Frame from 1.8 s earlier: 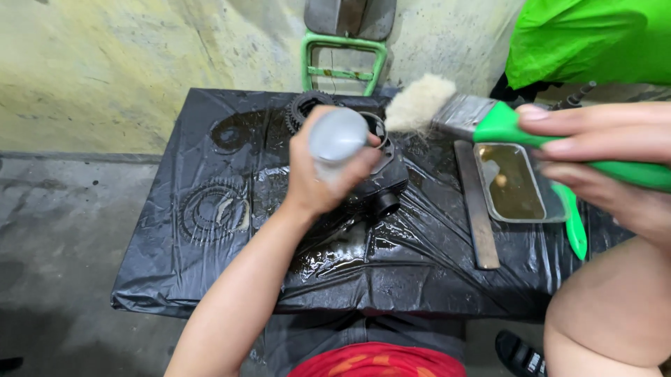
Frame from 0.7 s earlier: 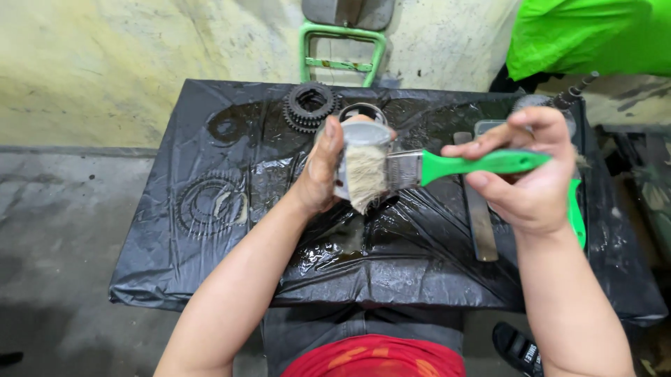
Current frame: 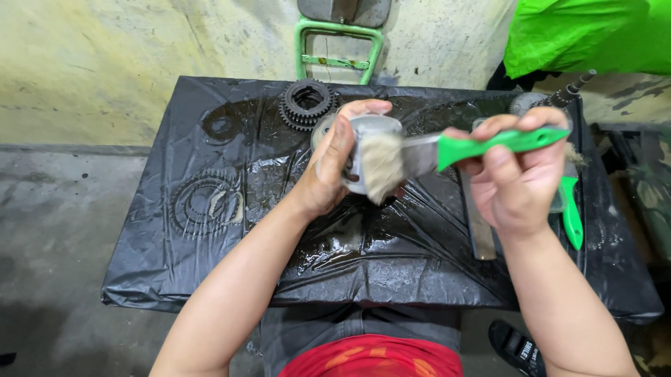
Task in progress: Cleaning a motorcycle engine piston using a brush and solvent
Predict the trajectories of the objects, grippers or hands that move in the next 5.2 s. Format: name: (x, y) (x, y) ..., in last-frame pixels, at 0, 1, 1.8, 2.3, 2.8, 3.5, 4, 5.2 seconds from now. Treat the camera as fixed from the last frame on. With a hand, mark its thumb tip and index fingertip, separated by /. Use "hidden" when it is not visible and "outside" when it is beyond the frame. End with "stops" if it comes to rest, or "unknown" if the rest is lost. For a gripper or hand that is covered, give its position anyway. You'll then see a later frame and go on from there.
silver engine piston: (369, 154) (369, 156) (374, 157) (383, 156) (358, 148) (367, 147) (373, 142) (373, 144)
green-handled paintbrush: (458, 151) (478, 154) (458, 165) (485, 146) (470, 152) (478, 141) (458, 163) (488, 141)
left hand: (342, 122)/(385, 109) (358, 148)/(384, 118) (325, 123)/(381, 117) (369, 143)/(395, 101) (329, 130)/(377, 113) (353, 141)/(362, 108) (354, 137)/(380, 99) (341, 124)/(368, 95)
right hand: (492, 151)/(524, 129) (520, 158)/(561, 135) (495, 165)/(531, 142) (527, 145)/(566, 124) (505, 149)/(541, 127) (517, 145)/(555, 127) (491, 164)/(528, 138) (527, 141)/(566, 123)

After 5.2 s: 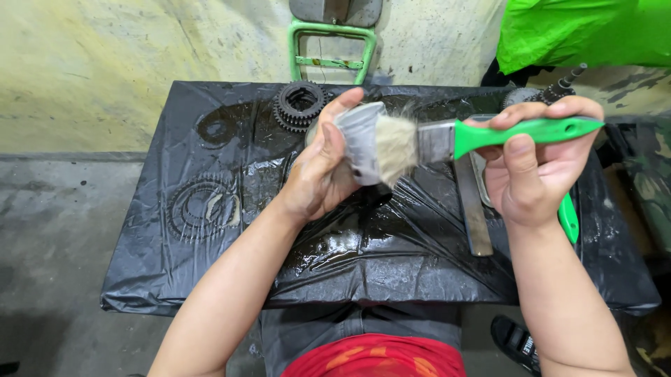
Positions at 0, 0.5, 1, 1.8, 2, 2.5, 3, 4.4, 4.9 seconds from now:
silver engine piston: (365, 143) (367, 141) (366, 143) (366, 153) (367, 143) (355, 144) (343, 148) (364, 150) (346, 158)
green-handled paintbrush: (479, 137) (462, 152) (475, 139) (470, 142) (449, 151) (466, 131) (466, 132) (488, 128) (499, 139)
left hand: (333, 125)/(359, 95) (353, 151)/(359, 107) (358, 155)/(358, 107) (342, 163)/(359, 129) (349, 161)/(362, 123) (326, 146)/(351, 112) (298, 118)/(345, 107) (337, 130)/(367, 106) (391, 188)/(369, 131)
right hand: (517, 136)/(555, 118) (495, 147)/(530, 123) (514, 141)/(550, 117) (510, 135)/(532, 111) (488, 150)/(507, 123) (504, 130)/(526, 106) (506, 135)/(525, 116) (542, 110)/(542, 115) (560, 107)/(547, 110)

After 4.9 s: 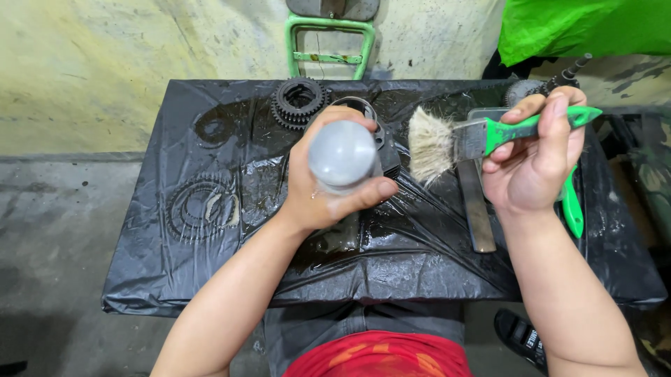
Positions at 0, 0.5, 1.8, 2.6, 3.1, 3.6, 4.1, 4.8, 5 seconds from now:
silver engine piston: (343, 156) (352, 153) (356, 138) (355, 155) (357, 152) (354, 152) (352, 142) (354, 148) (357, 152)
green-handled paintbrush: (500, 133) (485, 144) (487, 144) (484, 119) (470, 144) (497, 128) (495, 136) (482, 135) (467, 142)
left hand: (389, 186)/(366, 127) (305, 151)/(367, 117) (339, 156)/(353, 102) (321, 153)/(373, 125) (304, 148)/(371, 116) (293, 144)/(367, 112) (289, 118)/(363, 99) (300, 128)/(371, 110) (313, 141)/(377, 117)
right hand: (563, 99)/(550, 103) (544, 104)/(530, 109) (550, 108)/(532, 108) (540, 98)/(527, 100) (526, 127)/(518, 121) (558, 110)/(550, 108) (557, 119)/(546, 115) (538, 117)/(535, 112) (520, 129)/(520, 118)

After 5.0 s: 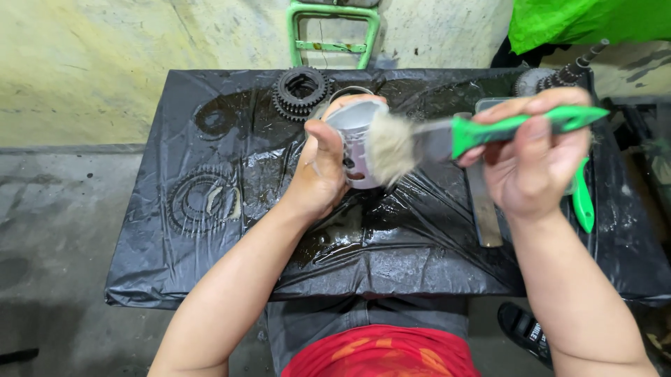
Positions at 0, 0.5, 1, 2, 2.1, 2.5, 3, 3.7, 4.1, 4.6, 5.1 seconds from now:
silver engine piston: (361, 145) (362, 142) (359, 143) (362, 147) (356, 148) (352, 131) (361, 150) (361, 145) stops
green-handled paintbrush: (476, 134) (493, 124) (485, 132) (512, 120) (501, 125) (508, 130) (468, 149) (498, 126) (505, 114) (482, 137) (488, 129)
left hand: (314, 132)/(381, 108) (315, 124)/(380, 106) (308, 125)/(378, 104) (331, 135)/(379, 110) (359, 135)/(373, 108) (382, 177)/(368, 89) (296, 114)/(388, 113) (304, 123)/(380, 106) (322, 137)/(380, 107) (322, 135)/(378, 106) (319, 137)/(376, 103)
right hand: (533, 120)/(534, 108) (555, 111)/(560, 103) (547, 116)/(550, 109) (578, 111)/(588, 103) (565, 116)/(576, 110) (577, 116)/(578, 111) (526, 135)/(527, 119) (559, 116)/(560, 106) (566, 106)/(581, 99) (544, 118)/(549, 113) (552, 115)/(557, 105)

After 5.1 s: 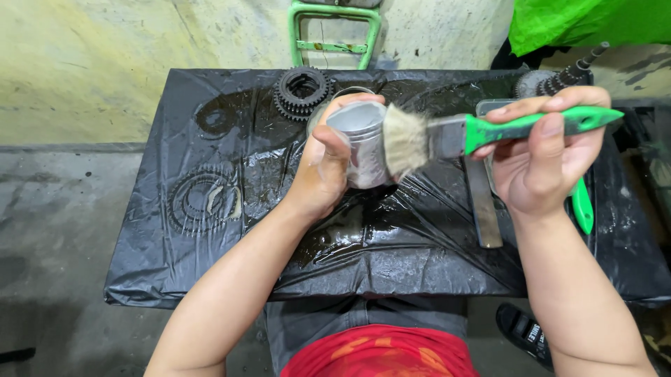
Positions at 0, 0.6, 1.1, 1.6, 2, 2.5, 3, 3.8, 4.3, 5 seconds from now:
silver engine piston: (363, 145) (365, 144) (351, 132) (354, 146) (358, 148) (355, 145) (365, 155) (353, 152) (352, 151) (347, 147)
green-handled paintbrush: (489, 131) (455, 159) (507, 118) (507, 119) (465, 159) (463, 145) (508, 129) (469, 160) (444, 169) (506, 116)
left hand: (321, 138)/(377, 105) (325, 136)/(381, 109) (393, 169)/(369, 102) (309, 132)/(382, 116) (305, 137)/(372, 109) (302, 138)/(369, 108) (363, 204)/(384, 112) (301, 124)/(360, 101) (300, 122)/(361, 105) (293, 110)/(359, 101)
right hand: (552, 117)/(557, 108) (504, 147)/(512, 130) (572, 104)/(572, 99) (574, 103)/(571, 99) (521, 132)/(520, 124) (521, 133)/(519, 117) (577, 106)/(557, 100) (521, 150)/(517, 139) (490, 168)/(485, 151) (566, 116)/(561, 108)

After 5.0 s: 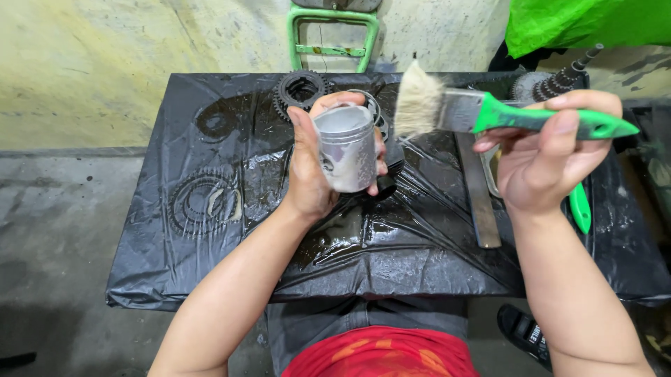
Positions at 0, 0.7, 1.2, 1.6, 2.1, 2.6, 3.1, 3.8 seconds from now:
silver engine piston: (346, 148) (344, 133) (352, 147) (362, 142) (359, 141) (369, 146) (369, 140) (357, 154)
green-handled paintbrush: (503, 116) (500, 120) (469, 140) (471, 138) (504, 122) (461, 151) (463, 154) (445, 167)
left hand: (292, 112)/(358, 103) (382, 159)/(356, 101) (303, 127)/(377, 110) (310, 113)/(363, 96) (387, 177)/(371, 98) (326, 129)/(385, 105) (348, 130)/(368, 101) (305, 139)/(383, 127)
right hand: (562, 116)/(557, 108) (564, 115)/(551, 110) (524, 125)/(516, 120) (524, 124)/(515, 120) (570, 107)/(549, 105) (509, 134)/(508, 127) (513, 145)/(517, 132) (491, 154)/(494, 142)

